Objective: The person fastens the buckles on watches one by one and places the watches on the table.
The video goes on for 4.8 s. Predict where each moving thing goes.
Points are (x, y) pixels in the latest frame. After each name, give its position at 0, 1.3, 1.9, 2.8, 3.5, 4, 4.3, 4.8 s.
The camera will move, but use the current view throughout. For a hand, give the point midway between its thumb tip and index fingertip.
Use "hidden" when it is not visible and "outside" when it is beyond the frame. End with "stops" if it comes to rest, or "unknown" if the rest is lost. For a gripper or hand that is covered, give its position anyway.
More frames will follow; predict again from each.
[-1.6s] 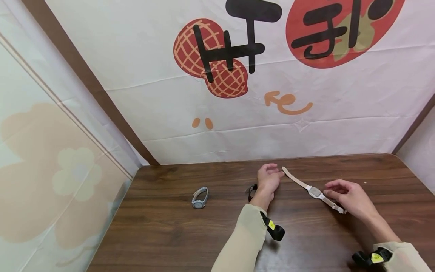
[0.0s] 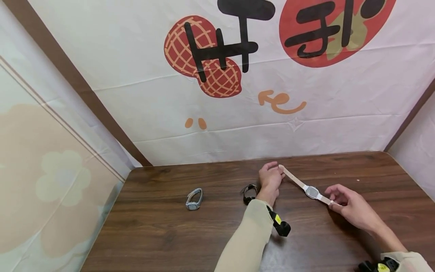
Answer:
white watch: (312, 193) (276, 182) (264, 188) (256, 189) (255, 192) (254, 196) (254, 196) (254, 199)
left hand: (271, 165) (233, 159) (226, 165) (216, 170) (218, 172) (220, 172) (219, 171) (224, 171)
right hand: (317, 199) (290, 171) (277, 170) (269, 169) (266, 168) (262, 170) stops

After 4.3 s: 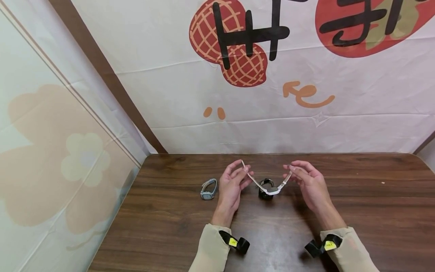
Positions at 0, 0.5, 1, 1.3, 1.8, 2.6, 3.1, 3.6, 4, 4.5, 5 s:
left hand: (236, 164) (242, 165) (250, 167) (251, 168) (258, 171) (258, 172) stops
right hand: (282, 165) (280, 165) (277, 165) (274, 166) (271, 167) (265, 172) (264, 174) (265, 175) (264, 176) (265, 175) (267, 173)

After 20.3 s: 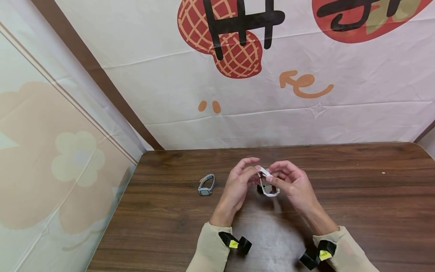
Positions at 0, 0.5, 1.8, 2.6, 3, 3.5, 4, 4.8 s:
left hand: (251, 164) (251, 164) (251, 168) (250, 167) (250, 168) (250, 171) (251, 170) (258, 172)
right hand: (260, 174) (259, 174) (259, 174) (259, 175) (259, 175) (259, 176) (259, 176) (269, 169)

